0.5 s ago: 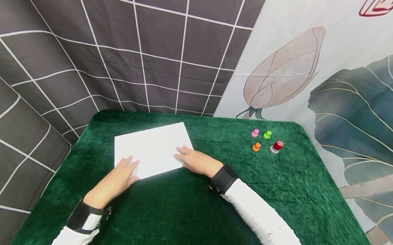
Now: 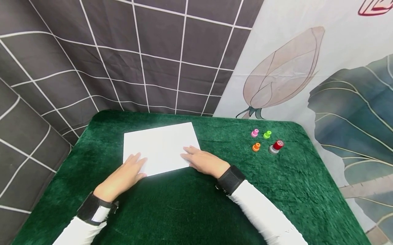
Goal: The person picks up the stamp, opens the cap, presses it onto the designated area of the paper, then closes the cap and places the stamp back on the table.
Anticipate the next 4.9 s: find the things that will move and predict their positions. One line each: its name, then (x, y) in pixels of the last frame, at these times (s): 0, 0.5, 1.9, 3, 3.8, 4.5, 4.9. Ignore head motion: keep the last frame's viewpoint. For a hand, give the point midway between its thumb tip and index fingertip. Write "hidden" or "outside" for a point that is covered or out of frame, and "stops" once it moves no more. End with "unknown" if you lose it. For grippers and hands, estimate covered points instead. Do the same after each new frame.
white sheet of paper: (162, 148) (173, 146) (204, 145) (208, 145) stops
pink stamp: (255, 133) (255, 133) (255, 133) hidden (254, 133) (252, 132) (240, 127)
left hand: (147, 167) (158, 163) (189, 157) (196, 155) (193, 163) (188, 159) (191, 148)
right hand: (188, 160) (197, 159) (226, 161) (247, 138) (255, 131) (254, 132) (242, 129)

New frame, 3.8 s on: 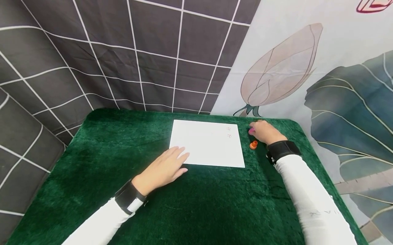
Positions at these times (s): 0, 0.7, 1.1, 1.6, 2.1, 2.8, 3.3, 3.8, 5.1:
pink stamp: (252, 131) (250, 130) (238, 125) (230, 129) (216, 137) (208, 138) (213, 137) (206, 139) (181, 136)
pink stamp cap: hidden hidden (235, 127) (224, 130) (209, 138) (202, 138) (187, 131) (170, 125) (145, 116)
left hand: (191, 162) (186, 159) (188, 147) (197, 140) (208, 139) (206, 138) (191, 130) (174, 123) (147, 115)
right hand: (253, 129) (252, 130) (239, 127) (232, 131) (218, 139) (210, 140) (215, 139) (208, 140) (182, 137)

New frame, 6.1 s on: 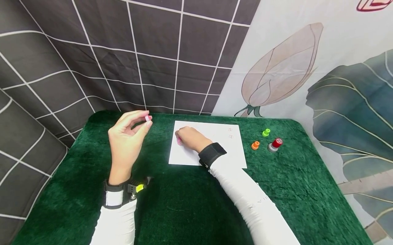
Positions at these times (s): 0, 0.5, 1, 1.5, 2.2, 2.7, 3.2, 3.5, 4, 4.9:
pink stamp: (179, 141) (179, 141) (179, 142) (186, 138) (198, 132) (204, 136) (202, 138) stops
pink stamp cap: (149, 118) (150, 119) (150, 119) (148, 119) (162, 123) (179, 129) (191, 136) (193, 138) stops
left hand: (150, 117) (153, 118) (152, 118) (152, 117) (165, 122) (184, 130) (195, 137) (198, 139) stops

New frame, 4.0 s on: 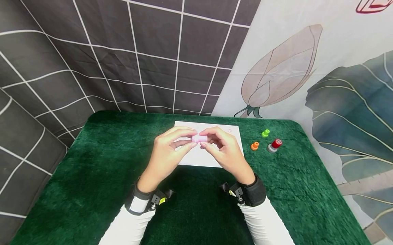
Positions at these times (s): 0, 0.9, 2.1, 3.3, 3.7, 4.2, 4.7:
pink stamp: (201, 138) (201, 138) (188, 134) (130, 130) (127, 134) stops
pink stamp cap: (194, 138) (193, 138) (183, 136) hidden hidden hidden hidden
left hand: (198, 139) (198, 139) (189, 134) (132, 130) (128, 135) (126, 135) (124, 133)
right hand: (203, 140) (203, 140) (203, 142) (245, 137) (252, 138) (257, 142) (259, 147)

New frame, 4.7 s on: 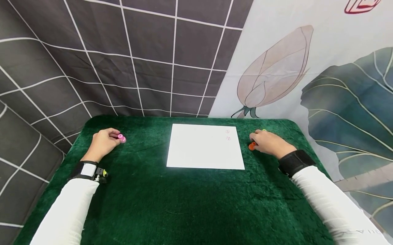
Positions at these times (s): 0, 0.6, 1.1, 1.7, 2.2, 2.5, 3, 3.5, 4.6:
orange stamp: (252, 146) (252, 145) (247, 138) (234, 136) (222, 139) (217, 141) (214, 144) (210, 145) (210, 144)
orange stamp cap: hidden hidden (244, 139) (229, 136) (215, 138) (210, 141) (206, 143) (203, 143) (202, 143)
left hand: (122, 137) (121, 126) (132, 123) (159, 129) (195, 136) (205, 141) (209, 144) (211, 144) (205, 144)
right hand: (256, 147) (255, 147) (250, 140) (239, 139) (227, 142) (222, 144) (218, 148) (214, 147) (213, 147)

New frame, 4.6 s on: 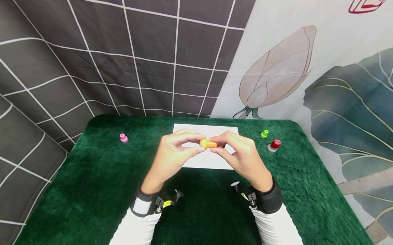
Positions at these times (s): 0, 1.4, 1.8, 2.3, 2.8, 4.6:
orange stamp: (210, 144) (206, 141) (198, 138) stops
orange stamp cap: (203, 143) (154, 127) (154, 126) (154, 126) (155, 126) (161, 127)
left hand: (206, 145) (156, 127) (157, 126) (157, 126) (159, 126) (165, 127)
right hand: (214, 148) (208, 142) (200, 140) stops

